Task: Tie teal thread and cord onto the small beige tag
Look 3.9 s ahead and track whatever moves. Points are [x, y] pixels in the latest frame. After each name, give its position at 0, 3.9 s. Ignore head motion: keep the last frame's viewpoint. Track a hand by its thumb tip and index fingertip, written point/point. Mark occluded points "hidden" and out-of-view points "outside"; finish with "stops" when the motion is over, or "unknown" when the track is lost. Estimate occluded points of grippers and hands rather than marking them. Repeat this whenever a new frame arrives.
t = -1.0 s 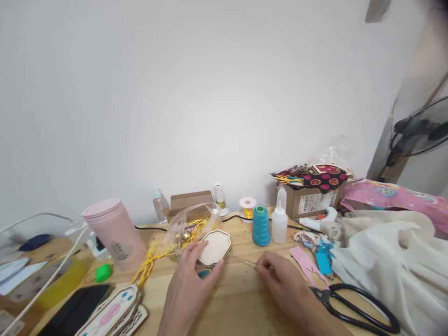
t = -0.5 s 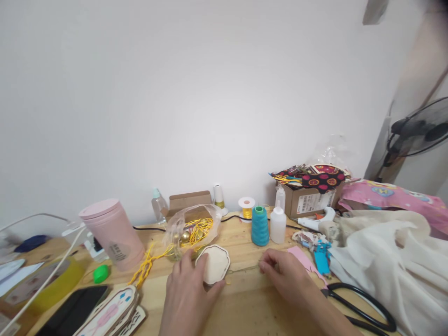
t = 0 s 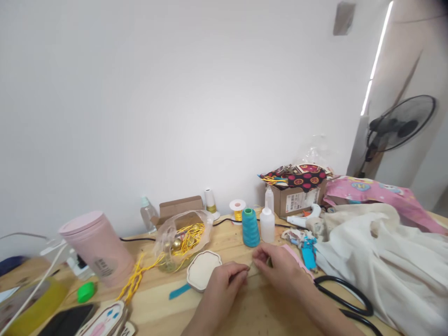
small beige scalloped tag: [204, 270] [221, 257]
left hand: [247, 269]/[255, 275] [223, 264]/[224, 267]
right hand: [260, 259]/[255, 260] [220, 288]/[222, 289]

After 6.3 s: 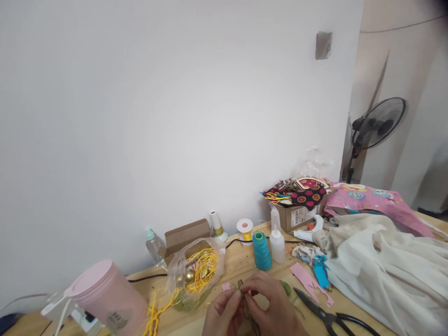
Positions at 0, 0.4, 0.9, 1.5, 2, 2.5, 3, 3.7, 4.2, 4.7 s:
small beige scalloped tag: [249, 311] [251, 308] [250, 306] [256, 312] [257, 309] [256, 312] [257, 316] [259, 326] [257, 320] [254, 325]
thin olive-green cord: [240, 290] [242, 285] [240, 284] [246, 285] [251, 277] [250, 277] [247, 273] [248, 272] [248, 273] [251, 277]
left hand: [242, 289]/[245, 290] [247, 293]/[248, 304] [240, 290]/[239, 286] [250, 297]/[253, 289] [252, 297]/[254, 301] [256, 299]/[256, 301] [256, 302]/[255, 304] [256, 302]/[260, 307] [255, 300]/[259, 305] [253, 298]/[254, 310]
right hand: [248, 295]/[241, 296] [248, 291]/[241, 294] [247, 279]/[247, 287] [247, 280]/[248, 285] [253, 272]/[255, 283] [254, 271]/[254, 280] [248, 267]/[249, 273] [249, 265]/[249, 272] [250, 267]/[251, 271] [254, 265]/[255, 269]

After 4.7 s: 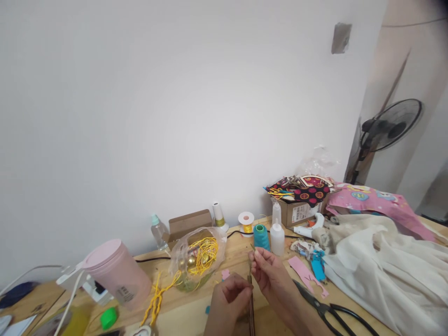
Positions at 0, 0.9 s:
small beige scalloped tag: [251, 306] [257, 291]
left hand: [251, 283]/[252, 294] [260, 307]/[250, 263]

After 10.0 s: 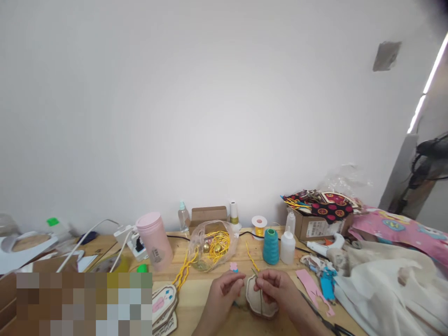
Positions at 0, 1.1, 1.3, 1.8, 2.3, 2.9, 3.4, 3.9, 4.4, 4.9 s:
thin olive-green cord: [253, 278] [248, 275] [248, 289] [237, 287] [231, 311] [248, 274] [274, 254] [273, 265] [275, 276] [277, 278]
left hand: [243, 279]/[248, 276] [253, 288]/[255, 288] [252, 287]/[252, 285] [235, 272]/[232, 264] [219, 265]/[219, 267] [242, 268]/[242, 278] [264, 251]/[270, 254] [269, 266]/[269, 272] [279, 275]/[277, 285] [275, 268]/[277, 290]
right hand: [255, 277]/[257, 287] [253, 276]/[247, 271] [246, 293]/[241, 271] [247, 303]/[240, 279] [247, 309]/[239, 293] [258, 272]/[251, 274] [283, 247]/[277, 248] [275, 262]/[274, 266] [274, 279]/[271, 262] [275, 279]/[274, 254]

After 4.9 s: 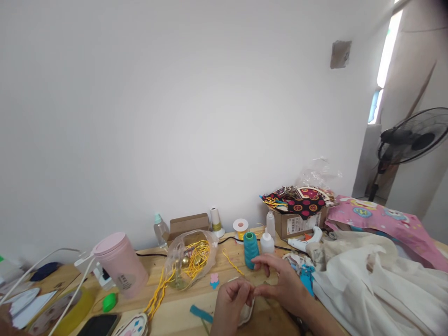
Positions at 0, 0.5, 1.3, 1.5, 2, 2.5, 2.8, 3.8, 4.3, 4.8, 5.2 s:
thin olive-green cord: [253, 289] [256, 289] [262, 275] [260, 273] [259, 275] [259, 270] [259, 269] [263, 266] [257, 265] [262, 265] [255, 267]
left hand: [250, 279]/[255, 302] [255, 290]/[261, 296] [236, 275]/[248, 266] [232, 276]/[246, 263] [236, 281]/[248, 262] [235, 288]/[247, 262] [242, 294]/[247, 261] [260, 278]/[264, 268] [243, 286]/[243, 260] [248, 284]/[251, 267] [245, 284]/[258, 266]
right hand: [251, 292]/[251, 263] [257, 289]/[254, 263] [266, 258]/[265, 276] [262, 264]/[259, 270] [262, 273]/[255, 271] [263, 266]/[256, 270] [260, 262]/[255, 271] [265, 260]/[264, 272] [260, 259]/[255, 269] [265, 262]/[264, 273] [258, 264]/[259, 273]

